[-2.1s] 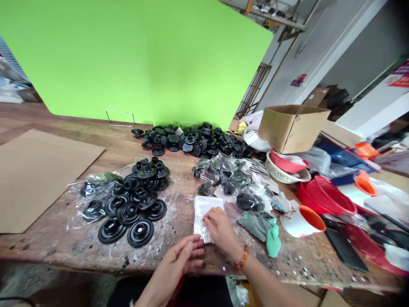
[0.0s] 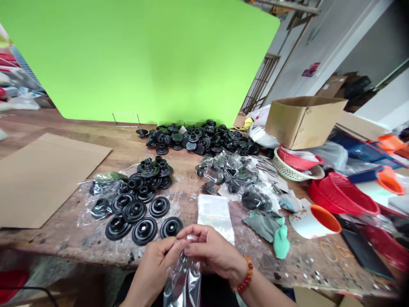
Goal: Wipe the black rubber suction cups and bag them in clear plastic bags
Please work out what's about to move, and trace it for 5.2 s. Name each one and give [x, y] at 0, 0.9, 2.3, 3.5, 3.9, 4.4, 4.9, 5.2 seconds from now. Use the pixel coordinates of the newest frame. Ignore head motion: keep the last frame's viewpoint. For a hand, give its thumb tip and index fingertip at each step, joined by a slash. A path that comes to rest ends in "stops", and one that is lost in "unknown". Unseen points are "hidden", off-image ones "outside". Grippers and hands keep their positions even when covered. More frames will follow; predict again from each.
black rubber suction cup: [171, 228] [171, 228] [175, 229] [193, 244] [236, 162] hidden hidden hidden
clear plastic bag: [183, 280] [167, 273] [180, 269] [185, 239] [236, 162] hidden hidden hidden
left hand: [185, 241]/[176, 262] [157, 240]/[153, 259] [171, 224]/[172, 223] [167, 234]/[166, 231] [183, 232]/[180, 233] [186, 230]/[183, 232] [189, 232]/[202, 232] [187, 231]/[201, 233]
right hand: [183, 256]/[180, 237] [183, 219]/[178, 230] [180, 234]/[183, 234] [197, 231]/[199, 236] [247, 149]/[249, 154] [205, 225]/[207, 223] [205, 226]/[206, 225] [208, 222]/[205, 229]

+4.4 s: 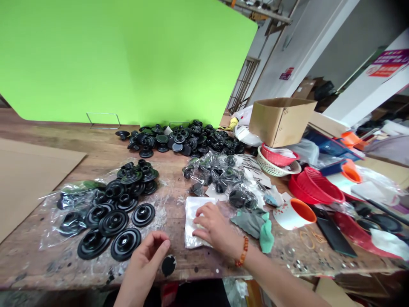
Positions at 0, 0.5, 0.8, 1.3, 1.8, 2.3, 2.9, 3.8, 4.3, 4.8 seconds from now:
black rubber suction cup: [143, 215] [143, 215] [143, 215] [143, 215] [143, 215] [144, 224] [155, 227] [155, 226] [155, 235] [154, 242]
clear plastic bag: hidden hidden hidden [197, 220] [156, 296] [141, 279] [167, 295] [151, 268] [158, 268] [160, 274]
left hand: [171, 239]/[168, 242] [175, 241]/[189, 239] [173, 240]/[189, 239] [171, 242]/[183, 239] [168, 243]/[176, 237] [141, 242]/[132, 272] [162, 249]/[157, 277] [139, 251]/[140, 258] [156, 242]/[157, 239] [149, 234]/[150, 235]
right hand: [193, 230]/[195, 228] [193, 231]/[194, 229] [195, 227]/[193, 234] [194, 236]/[190, 233] [153, 306]/[154, 289] [142, 224]/[135, 221] [160, 267]/[169, 256] [161, 225]/[149, 228] [156, 225]/[160, 227] [160, 242]/[165, 245]

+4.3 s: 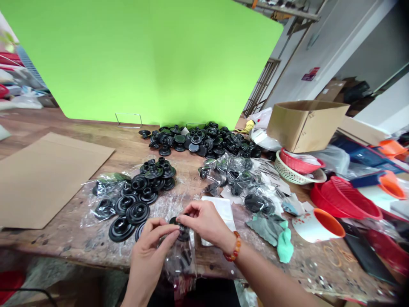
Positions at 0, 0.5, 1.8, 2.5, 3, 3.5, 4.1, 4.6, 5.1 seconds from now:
black rubber suction cup: [176, 227] [176, 233] [174, 239] [167, 236] [170, 236] [169, 241] [168, 265] [171, 234] [191, 174]
clear plastic bag: [180, 258] [182, 263] [176, 255] [158, 248] [165, 245] [173, 264] [169, 267] [170, 236] [191, 174]
left hand: [178, 233]/[178, 231] [172, 225]/[172, 226] [172, 228]/[169, 227] [167, 230]/[163, 224] [167, 233]/[165, 225] [170, 230]/[169, 224] [171, 240]/[168, 251] [177, 235]/[172, 218] [186, 246]/[189, 243]
right hand: [177, 217]/[180, 221] [181, 234]/[185, 238] [183, 225]/[183, 230] [179, 244]/[182, 231] [183, 241]/[184, 244] [182, 236]/[188, 233] [179, 281]/[187, 267] [171, 225]/[181, 224] [207, 192]/[204, 193]

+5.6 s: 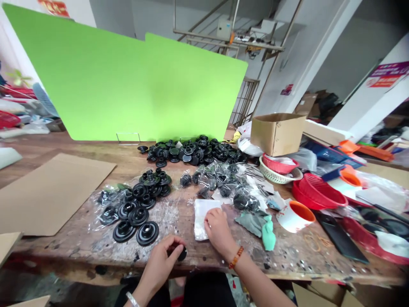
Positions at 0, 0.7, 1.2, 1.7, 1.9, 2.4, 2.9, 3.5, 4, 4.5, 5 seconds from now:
black rubber suction cup: [148, 233] [148, 233] [148, 233] [148, 233] [148, 233] [148, 233] [175, 202] [171, 224] [166, 232] [188, 187] [202, 188]
clear plastic bag: hidden [177, 243] [138, 249] [167, 251] [174, 247] [164, 239] [166, 223] [169, 246] [162, 230] [188, 187] [202, 187]
left hand: [185, 244]/[186, 247] [186, 233]/[191, 235] [133, 215]/[135, 227] [169, 217]/[168, 225] [169, 218]/[166, 231] [157, 223]/[155, 232] [166, 222]/[170, 224] [170, 211]/[169, 215] [164, 219]/[161, 224] [161, 214]/[160, 214] [201, 236]/[200, 244]
right hand: [207, 221]/[204, 224] [182, 265]/[175, 269] [145, 236]/[141, 228] [166, 226]/[169, 226] [174, 226]/[182, 228] [179, 215]/[174, 220] [177, 196]/[180, 196] [175, 216]/[176, 220] [172, 227]/[172, 229] [193, 185]/[191, 186] [203, 229]/[203, 231]

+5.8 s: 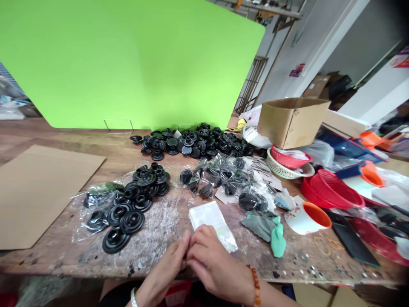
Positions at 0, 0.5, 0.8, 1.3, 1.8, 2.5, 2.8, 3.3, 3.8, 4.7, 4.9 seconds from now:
black rubber suction cup: hidden [158, 174] [165, 200] [169, 224] [169, 224] [169, 224] [169, 224] [171, 210] [175, 209] [164, 217] [167, 205]
clear plastic bag: [186, 260] [156, 247] [165, 243] [166, 258] [161, 281] [176, 276] [172, 283] [166, 256] [168, 256] [164, 264] [169, 259]
left hand: [189, 233]/[201, 250] [156, 223]/[156, 244] [158, 226]/[159, 223] [168, 230]/[163, 242] [172, 233]/[167, 246] [166, 236]/[165, 248] [151, 247]/[147, 259] [158, 244]/[158, 248] [154, 244]/[157, 248] [154, 246]/[154, 254] [159, 245]/[160, 252]
right hand: [190, 263]/[190, 268] [160, 177]/[152, 170] [162, 194]/[159, 188] [170, 238]/[173, 241] [170, 246]/[177, 246] [179, 235]/[178, 244] [180, 231]/[186, 253] [179, 205]/[170, 207] [178, 212]/[171, 201] [170, 216]/[159, 215] [170, 208]/[168, 203]

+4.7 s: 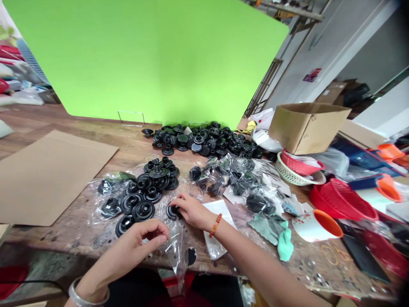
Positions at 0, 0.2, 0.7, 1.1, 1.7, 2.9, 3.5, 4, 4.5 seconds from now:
black rubber suction cup: [174, 211] [179, 199] [179, 224] [180, 222] [182, 229] [218, 188] hidden hidden hidden
clear plastic bag: [177, 254] [181, 250] [178, 260] [184, 248] [184, 255] [219, 181] hidden hidden hidden
left hand: [168, 236]/[167, 244] [172, 236]/[173, 243] [175, 221]/[176, 221] [177, 218]/[173, 217] [178, 222]/[176, 227] [172, 218]/[170, 216] [195, 232]/[192, 234] [212, 241]/[215, 247] [205, 238]/[211, 243]
right hand: [180, 210]/[169, 208] [181, 202]/[179, 197] [182, 219]/[183, 220] [184, 227]/[186, 227] [186, 217]/[190, 227] [224, 165]/[223, 173] [215, 234]/[216, 238] [217, 230]/[216, 232] [219, 233]/[217, 235]

